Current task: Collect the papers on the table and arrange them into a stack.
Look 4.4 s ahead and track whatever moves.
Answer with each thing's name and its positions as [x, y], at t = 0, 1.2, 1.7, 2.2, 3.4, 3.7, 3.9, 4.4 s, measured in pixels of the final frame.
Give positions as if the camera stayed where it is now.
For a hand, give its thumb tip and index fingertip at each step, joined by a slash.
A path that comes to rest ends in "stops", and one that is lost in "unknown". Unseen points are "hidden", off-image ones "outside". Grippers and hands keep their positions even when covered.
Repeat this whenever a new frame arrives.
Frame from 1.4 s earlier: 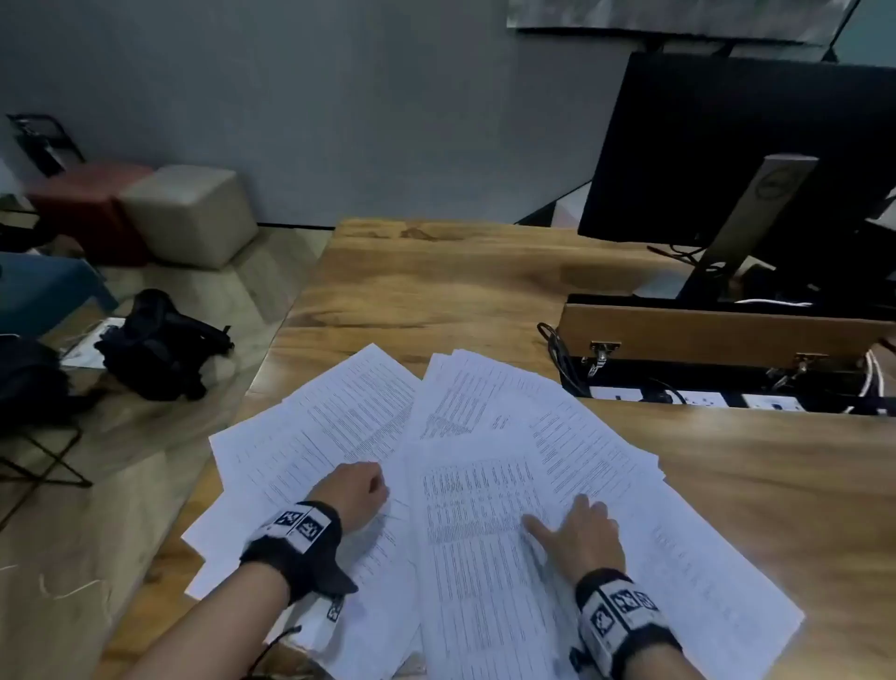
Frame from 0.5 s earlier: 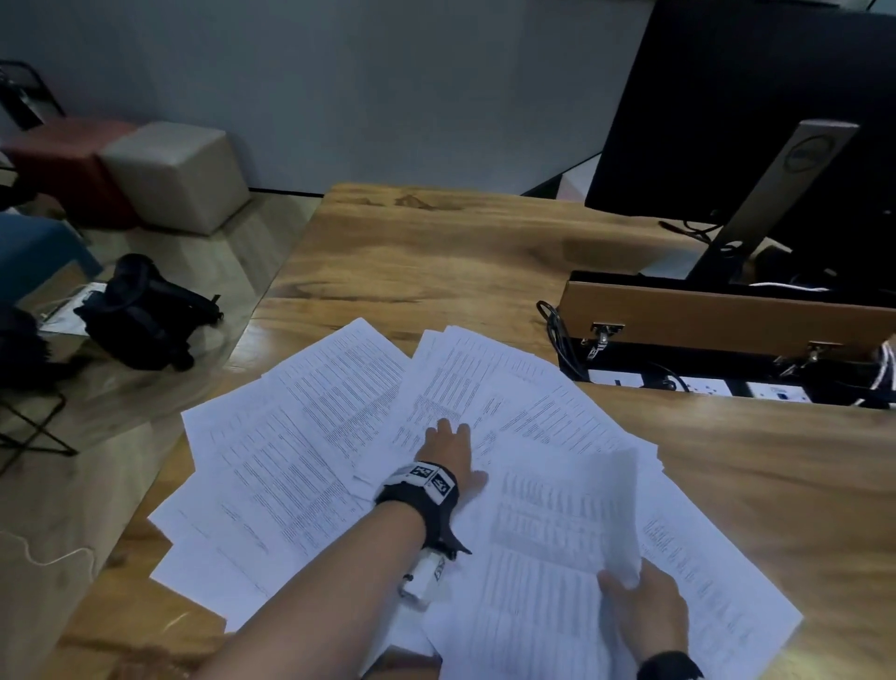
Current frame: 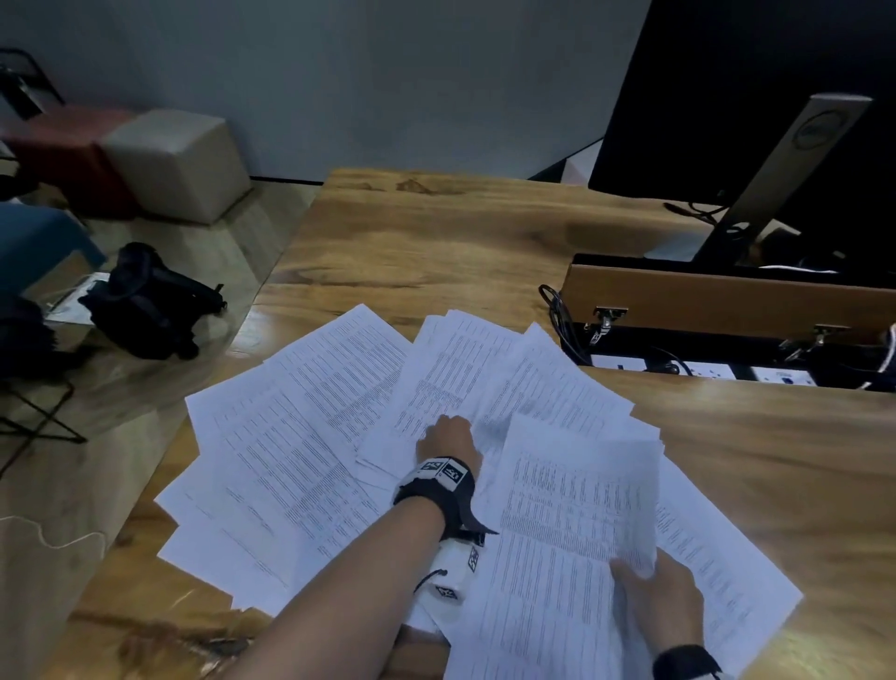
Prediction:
stack of printed papers: [560, 554] [550, 539] [544, 531] [461, 448] [364, 495] [367, 494] [367, 495] [357, 499]
printed paper sheets: [539, 393] [464, 412] [457, 414] [366, 430] hidden hidden hidden hidden
printed paper sheets: hidden hidden hidden hidden [492, 424] [499, 444] [500, 447] [504, 395]
left hand: [469, 450]/[465, 451] [405, 442]/[407, 424] [417, 418]/[414, 417] [364, 467]/[376, 444] [317, 472]/[319, 452] [319, 471]/[320, 456] [319, 472]/[318, 456] [305, 481]/[308, 469]
right hand: [613, 561]/[622, 565] [606, 527]/[607, 529] [600, 515]/[599, 510] [524, 442]/[522, 438] [513, 459]/[515, 461] [540, 481]/[547, 472] [535, 476]/[557, 452] [548, 415]/[543, 421]

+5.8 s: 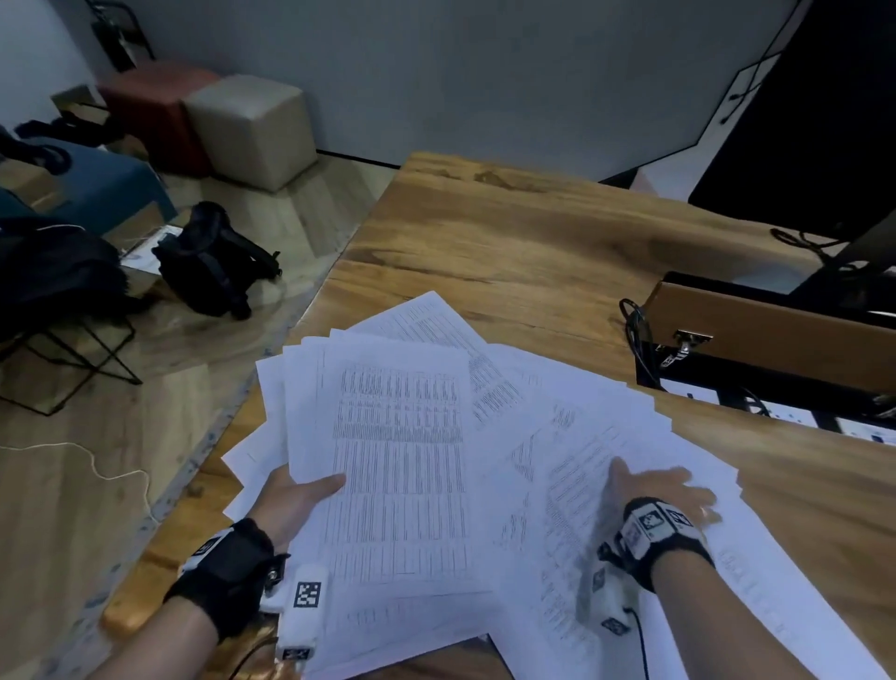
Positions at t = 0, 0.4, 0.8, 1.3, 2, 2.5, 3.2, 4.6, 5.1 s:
stack of printed papers: [392, 491] [402, 493] [404, 491] [412, 488] [425, 503] [450, 516] [449, 522] [448, 516] [440, 518]
printed paper sheets: [581, 519] [601, 526] [619, 526] [684, 472] [466, 499] hidden hidden hidden hidden
printed paper sheets: hidden hidden hidden hidden [681, 484] [681, 484] [681, 535] outside outside
left hand: [345, 475]/[343, 458] [349, 473]/[348, 458] [356, 472]/[356, 455] [362, 468]/[364, 452] [394, 434]/[395, 440] [399, 510]/[399, 479] [404, 503]/[395, 494] [398, 500]/[383, 489] [388, 503]/[385, 489]
right hand: [617, 461]/[685, 481] [646, 517]/[697, 551] [684, 485]/[681, 484] [728, 394]/[737, 412] [553, 438]/[531, 428] [611, 505]/[678, 519] [638, 506]/[640, 504] [792, 669]/[804, 659] [830, 527]/[837, 541]

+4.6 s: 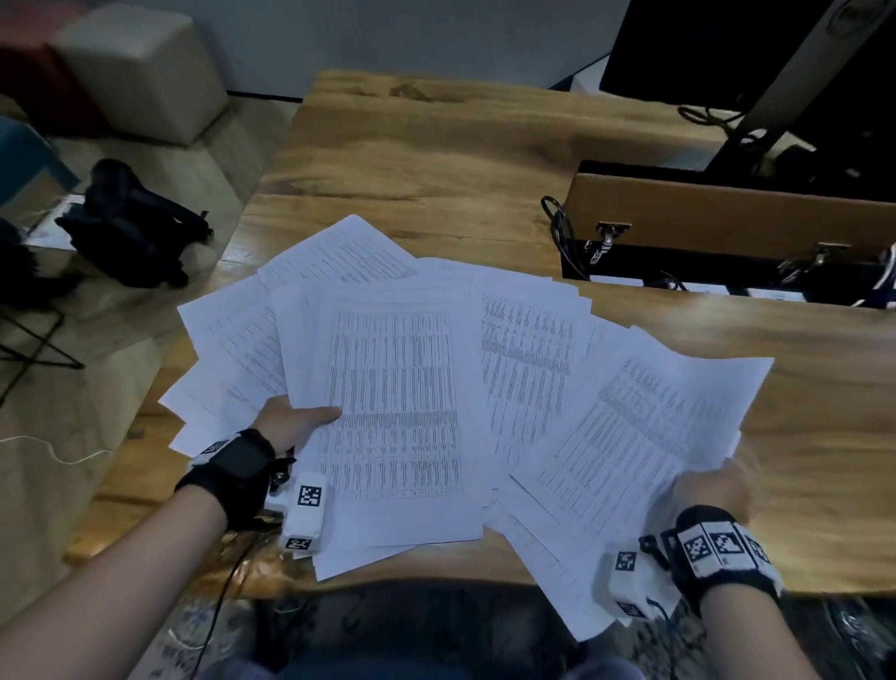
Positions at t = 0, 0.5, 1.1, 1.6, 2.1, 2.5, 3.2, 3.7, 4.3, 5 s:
stack of printed papers: [392, 418] [384, 420] [344, 410] [381, 421] [374, 425] [374, 424] [373, 423] [364, 427] [365, 423] [346, 425]
printed paper sheets: [630, 456] [645, 373] [491, 240] [364, 382] hidden hidden hidden hidden hidden hidden
printed paper sheets: [532, 372] [532, 372] [532, 372] [532, 372] [532, 372] [557, 390] [579, 350] [583, 234] [364, 384] hidden
left hand: [339, 409]/[327, 403] [330, 413]/[329, 403] [322, 417]/[329, 399] [342, 397]/[335, 386] [319, 415]/[315, 398] [317, 417]/[312, 404] [318, 416]/[314, 401] [318, 414]/[315, 401] [320, 385]/[312, 392] [292, 420]/[285, 404]
right hand: [693, 486]/[704, 478] [701, 349]/[708, 361] [584, 252]/[580, 240] [443, 377]/[446, 381] [533, 397]/[566, 407] [607, 424]/[622, 425] [628, 364]/[621, 358] [669, 256]/[675, 245] [420, 388]/[418, 381] [531, 409]/[538, 412]

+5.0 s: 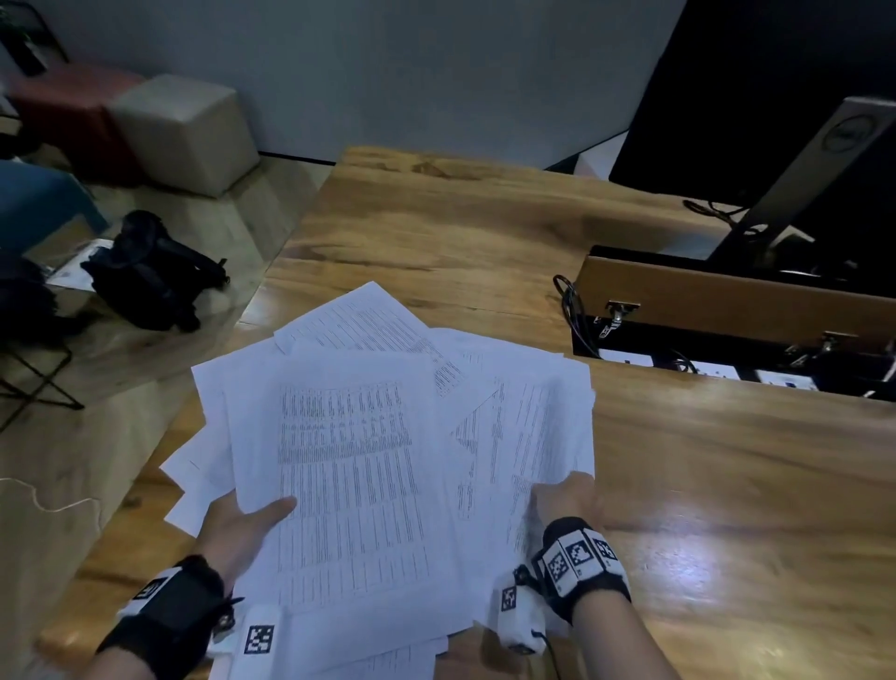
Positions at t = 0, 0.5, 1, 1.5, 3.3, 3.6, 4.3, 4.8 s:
stack of printed papers: [350, 505] [353, 504] [354, 506] [362, 504] hidden [302, 428] [379, 495] [358, 503]
printed paper sheets: [539, 449] [537, 446] [518, 440] [522, 432] hidden [433, 431] [385, 479] hidden
right hand: [541, 494]/[548, 497] [545, 479]/[567, 480] [512, 454]/[541, 461] [527, 460]/[541, 460] unknown

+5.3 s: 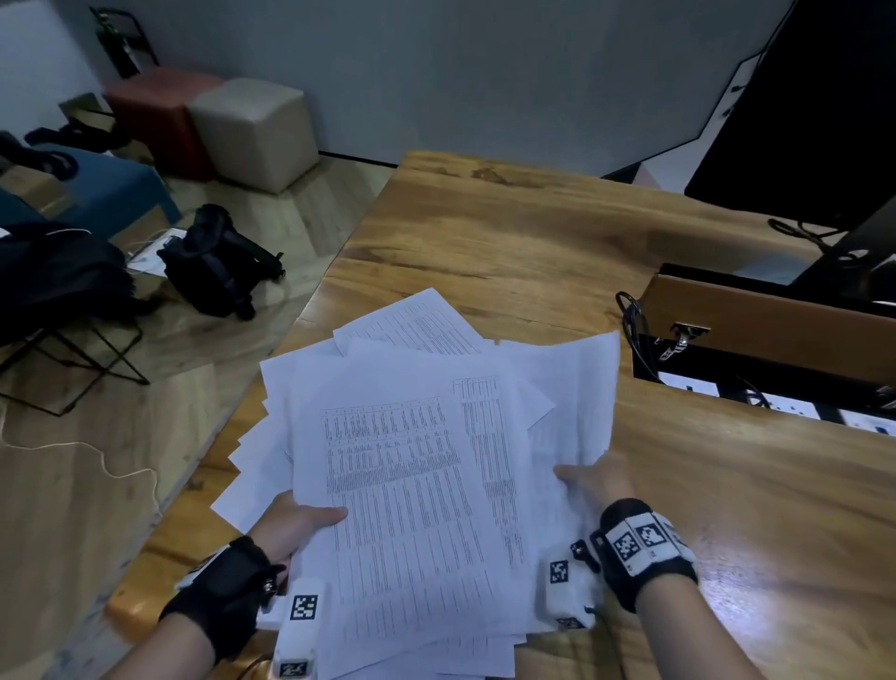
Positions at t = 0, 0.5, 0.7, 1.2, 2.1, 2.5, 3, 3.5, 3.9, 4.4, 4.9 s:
stack of printed papers: [409, 508] [411, 511] [379, 518] [406, 502] [517, 500] [566, 514] [564, 515] [553, 508] [547, 498] [552, 498] [550, 508]
printed paper sheets: [571, 428] [651, 384] [547, 429] [409, 489] hidden hidden hidden hidden hidden hidden hidden
printed paper sheets: [287, 418] [287, 418] [287, 418] [287, 418] [287, 418] [287, 418] [356, 444] [361, 442] [376, 410] [380, 319] [539, 495]
left hand: [347, 515]/[345, 495] [346, 514]/[346, 494] [346, 509]/[347, 493] [366, 485]/[360, 461] [454, 467]/[439, 464] [342, 509]/[260, 518] [368, 474]/[273, 443] [323, 445]/[311, 431] [313, 400]/[331, 408] [325, 328]/[321, 312] [483, 474]/[478, 444]
right hand: [556, 469]/[571, 471] [693, 404]/[691, 396] [613, 431]/[613, 415] [473, 504]/[477, 490] [570, 526]/[569, 495] [624, 537]/[615, 507] [619, 534]/[613, 508] [608, 523]/[604, 503] [604, 512]/[603, 492] [613, 508]/[610, 490] [625, 477]/[603, 489]

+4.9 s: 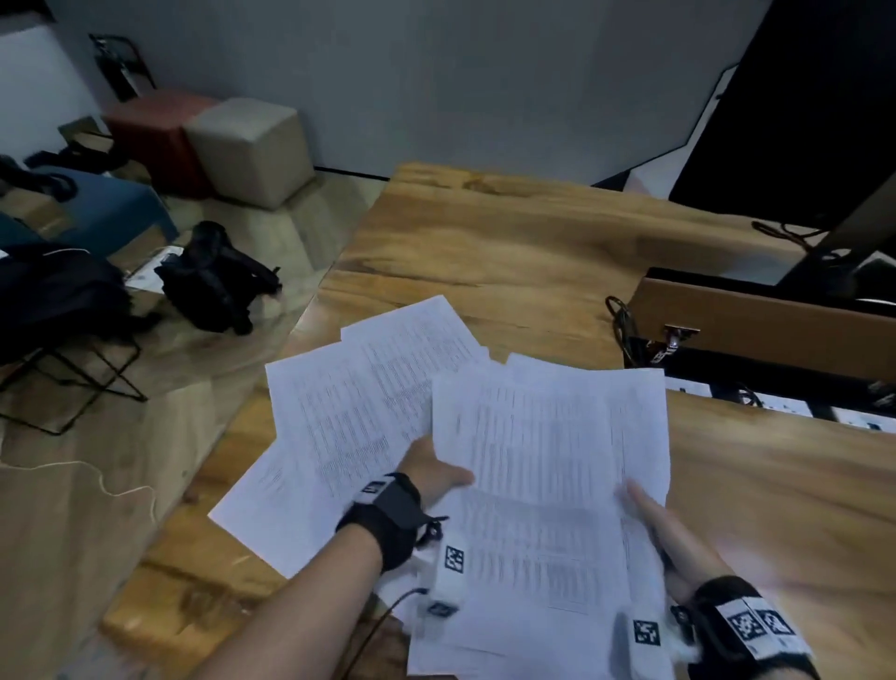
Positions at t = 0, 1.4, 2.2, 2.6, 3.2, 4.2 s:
stack of printed papers: [543, 512] [557, 517] [635, 541] [632, 539] [626, 530] [648, 556]
printed paper sheets: [371, 414] [359, 424] [425, 446] [460, 463] [455, 454] [525, 362]
left hand: [475, 480]/[471, 450] [347, 475]/[279, 449] [358, 451]/[358, 433] [402, 466]/[376, 417] [375, 443]/[375, 435] [434, 368]/[438, 341]
right hand: [615, 478]/[595, 491] [610, 537]/[609, 527] [690, 568]/[691, 550] [685, 570]/[685, 553] [679, 562]/[676, 545] [659, 523]/[654, 508]

